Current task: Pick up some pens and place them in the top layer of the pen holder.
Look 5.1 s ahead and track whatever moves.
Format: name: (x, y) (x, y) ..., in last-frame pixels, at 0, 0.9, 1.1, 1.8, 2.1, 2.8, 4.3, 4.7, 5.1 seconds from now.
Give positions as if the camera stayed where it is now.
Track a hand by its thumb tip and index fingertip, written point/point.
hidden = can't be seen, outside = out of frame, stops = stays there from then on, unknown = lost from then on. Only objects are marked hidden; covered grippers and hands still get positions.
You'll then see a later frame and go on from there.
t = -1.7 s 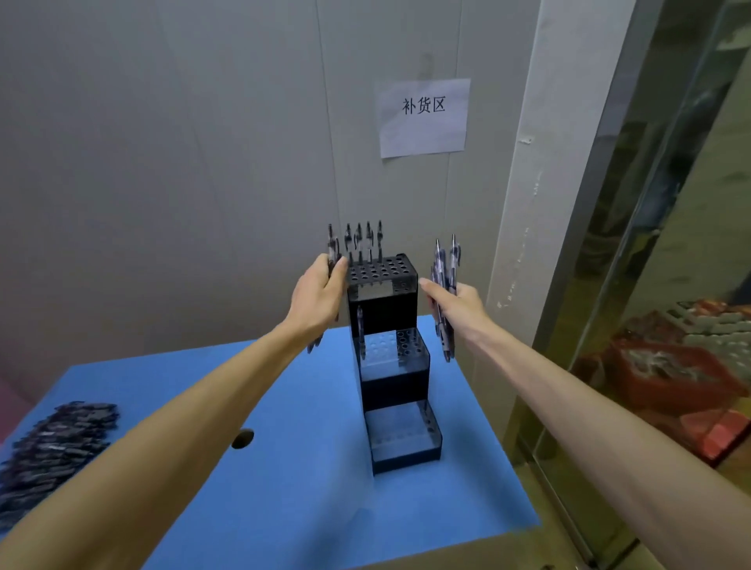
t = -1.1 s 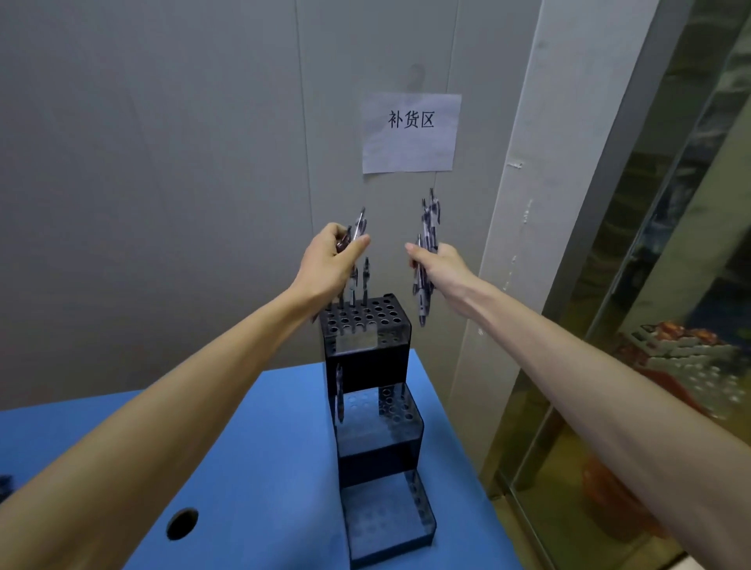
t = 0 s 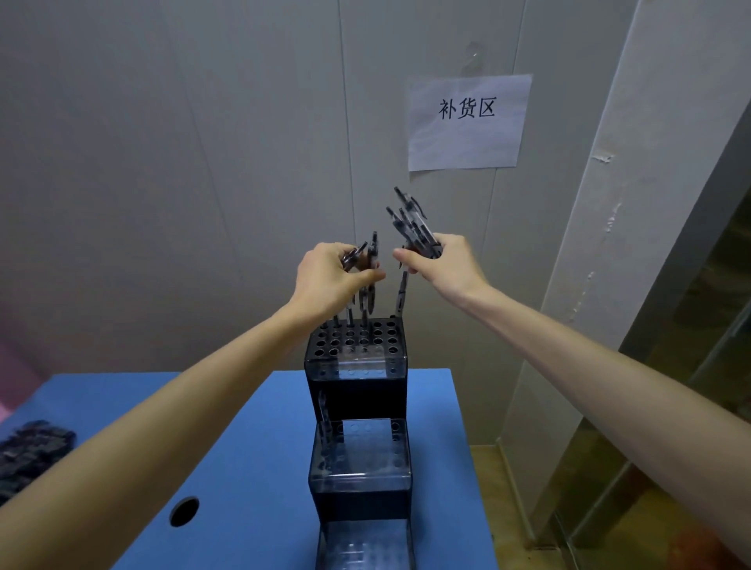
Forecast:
bunch of black pens: (352, 263) (360, 284) (359, 292) (335, 256) (338, 253) (343, 267) (350, 294) stops
bunch of black pens: (417, 236) (393, 262) (395, 271) (437, 274) (435, 277) (416, 256) (396, 281) (395, 283) (420, 288)
left hand: (384, 270)/(377, 267) (385, 298)/(371, 298) (383, 298)/(368, 298) (346, 248)/(350, 250) (354, 239)/(364, 244) (381, 260)/(379, 253) (384, 289)/(376, 291) (379, 283)/(356, 296) (390, 291)/(353, 300)
right hand: (395, 249)/(405, 257) (380, 286)/(397, 293) (382, 297)/(394, 304) (419, 263)/(414, 272) (415, 268)/(409, 279) (397, 269)/(406, 283) (383, 306)/(414, 312) (384, 309)/(411, 313) (399, 296)/(415, 300)

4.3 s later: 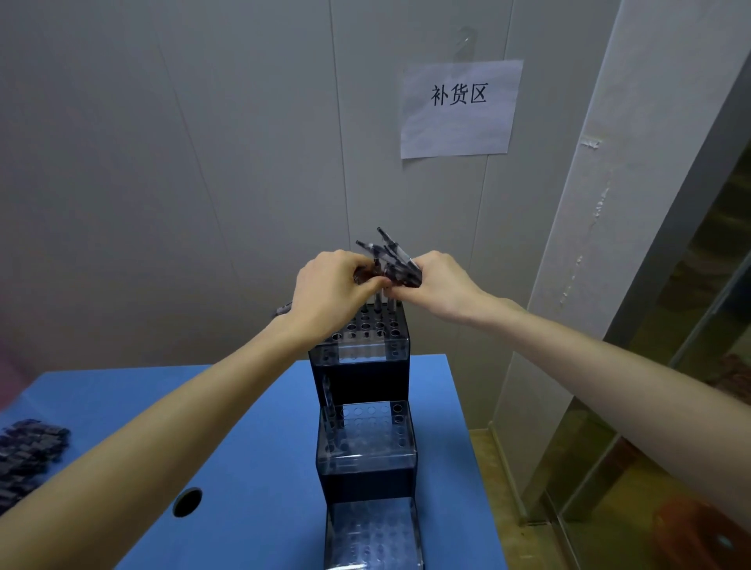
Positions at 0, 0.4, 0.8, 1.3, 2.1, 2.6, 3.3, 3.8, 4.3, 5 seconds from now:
bunch of black pens: (352, 279) (353, 272) (351, 276) (333, 256) (357, 265) (363, 264) (362, 288) (362, 297) hidden hidden
bunch of black pens: (398, 264) (397, 267) (422, 271) (427, 252) (415, 229) (407, 228) (400, 252) (393, 265) (417, 227) (417, 233)
left hand: (386, 273)/(377, 275) (381, 267)/(358, 281) (392, 274)/(355, 284) (347, 245)/(340, 251) (375, 245)/(368, 231) (373, 248)/(366, 234) (374, 272)/(370, 260) (373, 275)/(365, 275) (365, 244)/(361, 243) (373, 244)/(370, 239)
right hand: (385, 290)/(416, 295) (386, 293)/(413, 296) (400, 279)/(416, 283) (413, 244)/(406, 263) (397, 234)/(420, 252) (388, 233)/(415, 251) (383, 263)/(404, 264) (376, 276)/(403, 284) (390, 239)/(401, 245) (400, 234)/(403, 261)

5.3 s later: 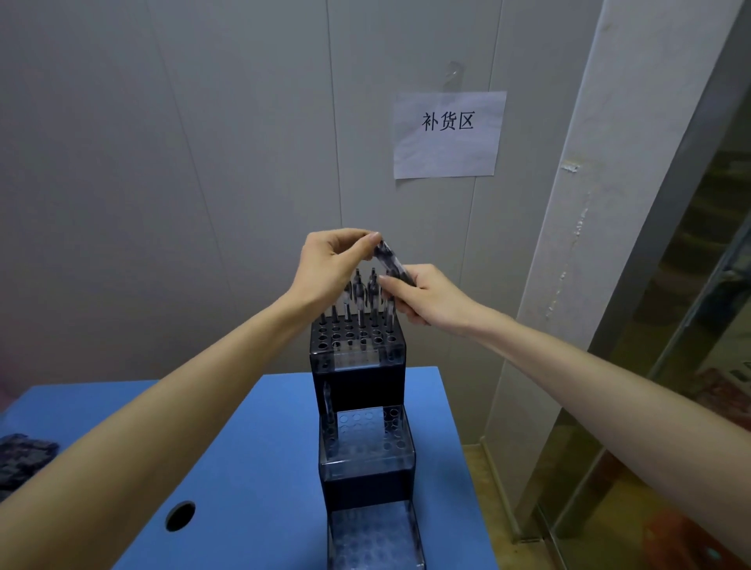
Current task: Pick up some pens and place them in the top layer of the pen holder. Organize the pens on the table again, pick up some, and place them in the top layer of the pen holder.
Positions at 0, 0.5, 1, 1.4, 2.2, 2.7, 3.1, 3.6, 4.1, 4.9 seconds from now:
bunch of black pens: (397, 269) (418, 284) (401, 285) (391, 316) hidden hidden hidden hidden hidden hidden
black three-tier pen holder: (365, 445) (365, 445) (365, 445) (365, 445) (365, 445) (384, 444) (389, 444) (369, 443) (369, 443) hidden
left hand: (375, 235)/(380, 240) (357, 240)/(355, 240) (379, 260)/(371, 257) (382, 282)/(371, 283) (356, 324)/(308, 277) (386, 327)/(335, 285) (387, 324)/(335, 289) (241, 423)/(219, 383) outside outside
right hand: (381, 277)/(391, 297) (410, 258)/(408, 272) (396, 276)/(402, 268) (383, 310)/(397, 307) (376, 319)/(396, 312) (393, 341)/(408, 312) (395, 343)/(416, 307) (367, 410)/(425, 361) (13, 508)/(76, 419) (11, 436)/(50, 408)

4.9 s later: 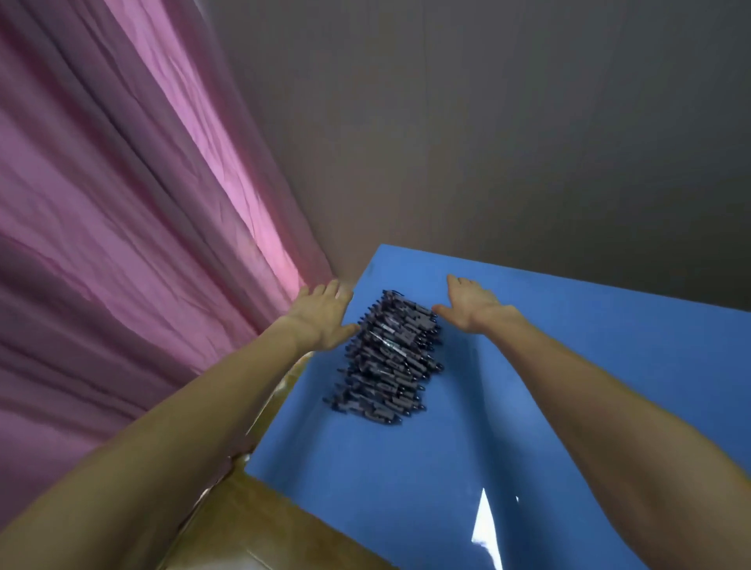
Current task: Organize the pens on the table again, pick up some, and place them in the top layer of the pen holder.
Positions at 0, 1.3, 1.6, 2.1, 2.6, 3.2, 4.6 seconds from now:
bunch of black pens: hidden (429, 307) (448, 306) (458, 310) (471, 310) (495, 307) (601, 328)
bunch of black pens: hidden hidden (422, 315) (429, 315) (437, 313) (455, 314) (496, 277)
left hand: (356, 324)/(348, 287) (387, 285)/(387, 280) (405, 294)/(402, 289) (411, 303)/(424, 293) (430, 296)/(425, 280) (466, 309)/(446, 288) (502, 273)/(515, 255)
right hand: (436, 304)/(452, 282) (428, 307)/(439, 315) (443, 305)/(455, 312) (454, 313)/(465, 318) (464, 312)/(481, 314) (484, 309)/(502, 306) (589, 323)/(592, 342)

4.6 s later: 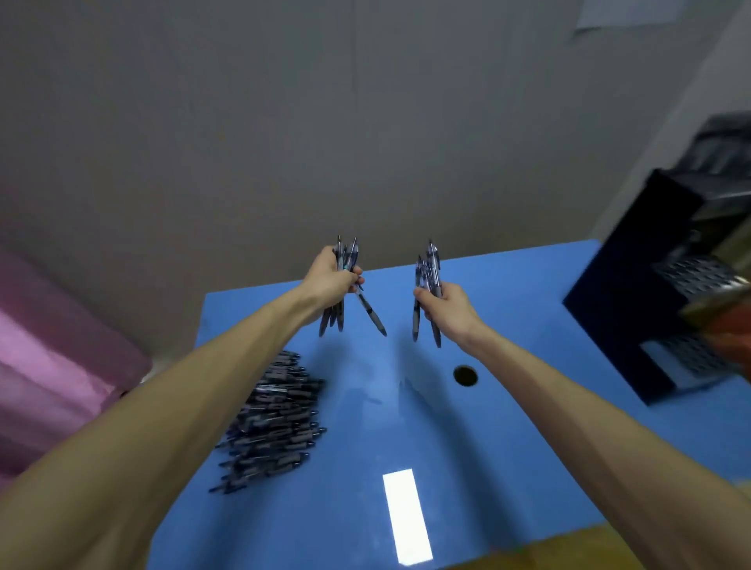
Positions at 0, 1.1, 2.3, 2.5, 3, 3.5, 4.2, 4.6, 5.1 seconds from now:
bunch of black pens: (428, 291) outside (741, 114) (732, 118) (731, 133) outside outside outside outside
bunch of black pens: (344, 282) outside outside outside outside outside (717, 131) (706, 136) (727, 109)
left hand: (347, 277)/(350, 259) outside (735, 108)/(746, 95) (725, 115)/(739, 98) (731, 141)/(745, 127) (723, 142)/(736, 132) (695, 105)/(693, 116) (709, 122)/(691, 137) (721, 116)/(710, 124)
right hand: (420, 292)/(427, 304) outside (725, 142)/(727, 145) (718, 138)/(727, 139) (719, 152)/(729, 148) outside outside outside outside

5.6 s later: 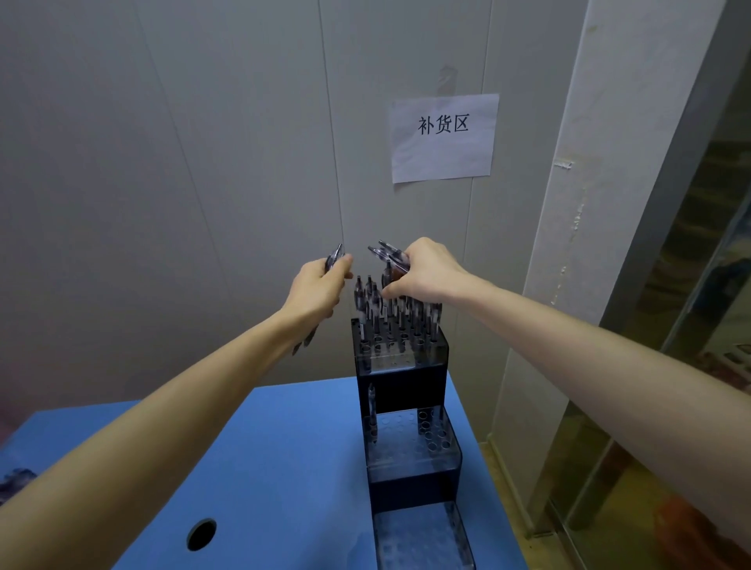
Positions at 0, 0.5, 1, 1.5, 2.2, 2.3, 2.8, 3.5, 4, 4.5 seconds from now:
bunch of black pens: (394, 261) (390, 270) (411, 252) (401, 262) (387, 269) (385, 269) (403, 261) (408, 269) (400, 288) (395, 302)
bunch of black pens: (326, 284) (321, 294) (321, 290) (324, 290) (320, 287) (319, 285) (324, 279) (325, 274) (326, 272) (329, 265)
left hand: (348, 256)/(351, 279) (332, 258)/(334, 265) (331, 257)/(328, 270) (341, 260)/(328, 268) (331, 255)/(330, 263) (332, 252)/(331, 260) (343, 249)/(343, 257) (356, 259)/(354, 261) stops
right hand: (380, 296)/(410, 280) (381, 295)/(399, 291) (397, 247)/(403, 275) (389, 259)/(399, 271) (378, 288)/(382, 291) (376, 294)/(383, 294) (386, 275)/(396, 284) (386, 270)/(405, 293) (378, 289)/(402, 298) (383, 306)/(405, 307)

